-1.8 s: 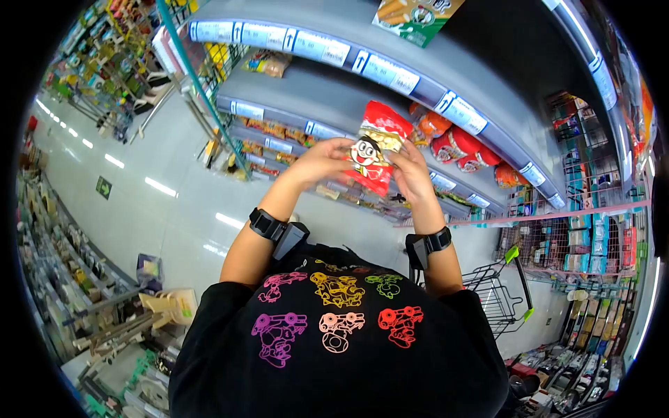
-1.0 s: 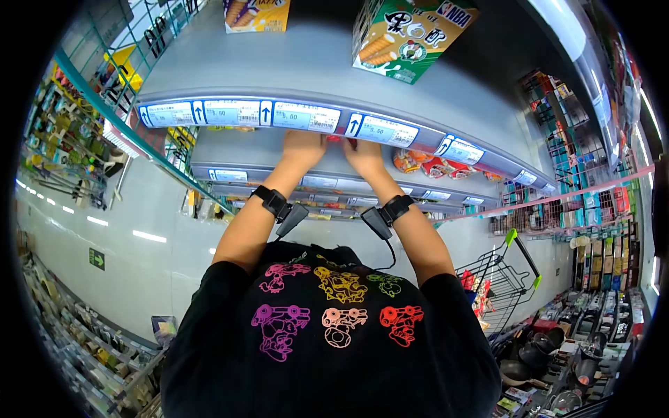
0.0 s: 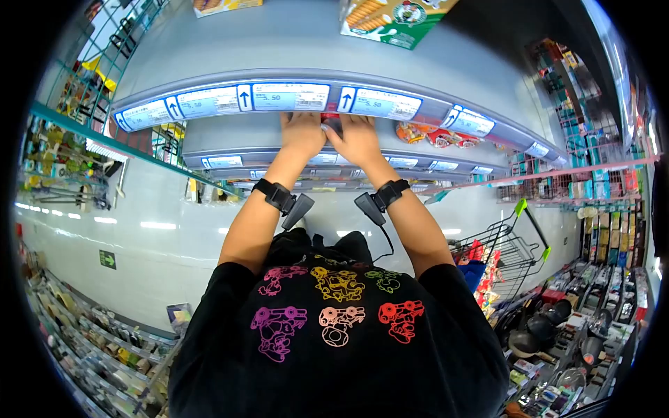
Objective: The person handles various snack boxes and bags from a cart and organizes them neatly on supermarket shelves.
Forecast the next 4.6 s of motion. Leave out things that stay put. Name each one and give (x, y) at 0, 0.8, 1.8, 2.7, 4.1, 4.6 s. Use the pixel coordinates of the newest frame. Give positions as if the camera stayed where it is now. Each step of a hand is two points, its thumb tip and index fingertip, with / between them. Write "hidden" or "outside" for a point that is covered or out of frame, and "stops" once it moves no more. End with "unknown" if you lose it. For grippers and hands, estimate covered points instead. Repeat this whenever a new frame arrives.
orange NBA wafer box: hidden hidden (471, 343) (460, 337) (494, 362) (501, 306)
left hand: (323, 125)/(315, 107) (439, 259)/(452, 253) (564, 365)/(551, 377) (463, 331)/(453, 329) (502, 344)/(496, 341) (512, 297)/(502, 289)
right hand: (327, 129)/(340, 110) (438, 273)/(451, 266) (461, 349)/(461, 346) (458, 335)/(450, 338) (483, 366)/(498, 361) (477, 317)/(490, 321)

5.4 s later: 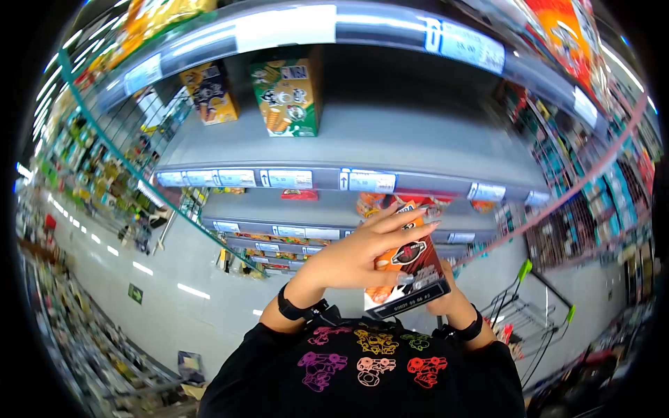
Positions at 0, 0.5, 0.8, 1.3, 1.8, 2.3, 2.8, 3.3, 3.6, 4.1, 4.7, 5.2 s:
orange NBA wafer box: (405, 269) (318, 193) (253, 156) (202, 144) (199, 107) (212, 108) (207, 109) (203, 106) (189, 111) (175, 122) stops
left hand: (402, 285)/(430, 224) (310, 202)/(250, 168) (252, 207)/(206, 186) (194, 196)/(167, 172) (180, 141)/(164, 114) (184, 138)/(179, 110) (195, 130)/(180, 111) (201, 132)/(195, 128) (195, 131)/(179, 123) (194, 128)/(160, 128) (182, 135)/(150, 138) (184, 134)/(151, 136)
right hand: (409, 292)/(400, 265) (367, 212)/(335, 201) (294, 179)/(271, 164) (223, 162)/(229, 149) (213, 123)/(217, 110) (225, 126)/(232, 119) (223, 128)/(230, 107) (217, 138)/(228, 105) (214, 146)/(214, 112) (213, 157)/(203, 135) (216, 142)/(219, 120) (213, 104)/(223, 97)

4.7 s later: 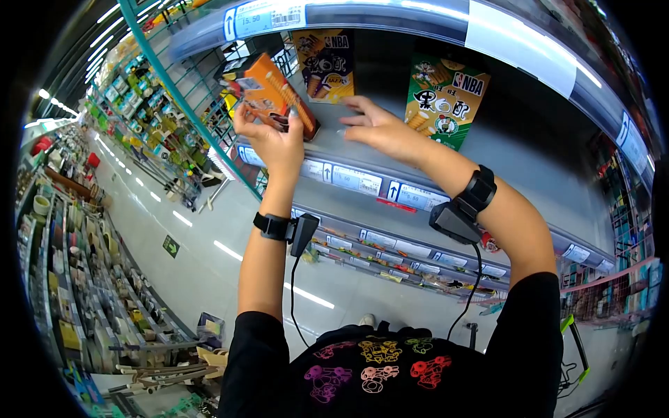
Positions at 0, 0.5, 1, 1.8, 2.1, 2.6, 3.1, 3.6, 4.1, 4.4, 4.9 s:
orange NBA wafer box: (272, 96) (278, 91) (280, 89) (281, 80) (287, 78) (320, 74) (324, 67) (322, 63) (325, 63) (321, 60) (321, 70)
purple and yellow NBA wafer box: (325, 66) (324, 65) (299, 48) (274, 63) stops
left hand: (292, 111)/(244, 105) (296, 111)/(246, 102) (298, 115)/(247, 104) (298, 111)/(248, 103) (313, 107)/(262, 96) (320, 108)/(305, 104) (320, 110)/(312, 102) (321, 110)/(316, 97) (322, 108)/(313, 93) (317, 106)/(304, 84) (311, 137)/(292, 110)
right hand: (343, 133)/(343, 104) (330, 80)/(341, 75) (299, 77)/(315, 72) (313, 85)/(322, 90) (318, 116)/(328, 101) (330, 105)/(337, 92) (339, 101)/(345, 81) (341, 94)/(345, 75) (344, 94)/(348, 70) (319, 97)/(354, 72) (430, 271)/(461, 215)

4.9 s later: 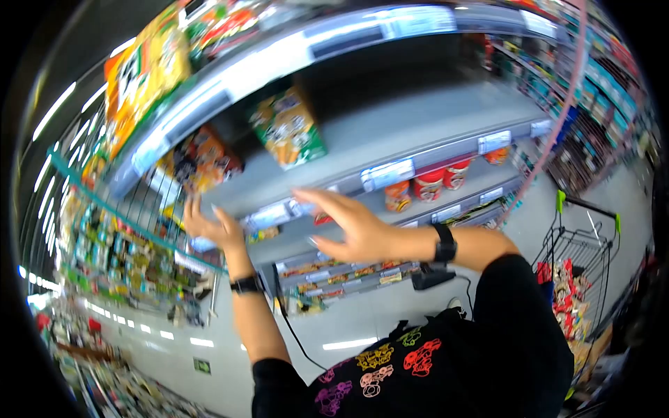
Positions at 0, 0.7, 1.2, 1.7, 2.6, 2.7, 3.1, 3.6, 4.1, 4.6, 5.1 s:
red cartoon snack bag: hidden (559, 325) (559, 325) (560, 325) (552, 326) (552, 326) (580, 328) (592, 330) (516, 316) (443, 328) (475, 285)
left hand: (217, 206)/(198, 196) (483, 315)/(483, 304) (554, 333)/(559, 328) (559, 329)/(563, 318) (567, 317)/(558, 318) (569, 316)/(559, 319) (591, 308)/(585, 326) (597, 337)/(601, 321) (514, 346)/(520, 295) (420, 344)/(438, 327) (464, 292)/(471, 284)
right hand: (319, 239)/(301, 190) (537, 291)/(543, 286) (562, 340)/(561, 341) (551, 354)/(548, 353) (568, 327)/(563, 331) (566, 329)/(562, 331) (587, 346)/(593, 339) (586, 356)/(597, 346) (506, 367)/(541, 330) (458, 300)/(430, 302) (487, 260)/(481, 254)

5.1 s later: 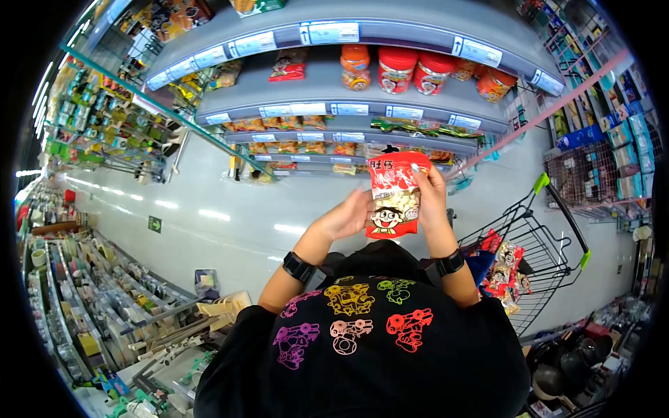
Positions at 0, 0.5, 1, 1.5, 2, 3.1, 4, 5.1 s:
red cartoon snack bag: (396, 194) (353, 155) (311, 79) hidden hidden (310, 71) stops
left hand: (377, 192)/(393, 191) (351, 155)/(354, 151) (300, 66)/(294, 64) (304, 58)/(302, 51) (293, 65)/(292, 57) (340, 98)/(331, 70) (483, 293)/(507, 289) (452, 377)/(460, 381)
right hand: (417, 169)/(413, 161) (374, 177)/(373, 161) (311, 88)/(324, 63) (313, 76)/(314, 71) (318, 75)/(318, 69) (336, 132)/(349, 100) (429, 329)/(440, 339) (444, 378)/(443, 382)

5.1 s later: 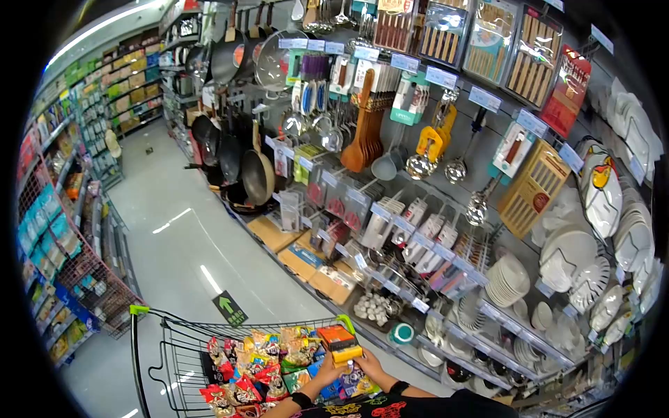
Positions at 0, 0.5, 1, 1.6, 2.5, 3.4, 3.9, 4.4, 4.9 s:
yellow and purple NBA wafer box: (346, 352) (358, 345) (368, 369) outside hidden outside outside outside outside
left hand: (348, 366)/(340, 347) (349, 357)/(339, 347) (369, 381)/(339, 373) outside unknown
right hand: (353, 358)/(355, 348) (355, 348)/(350, 348) (362, 358)/(354, 358) outside outside outside outside outside outside

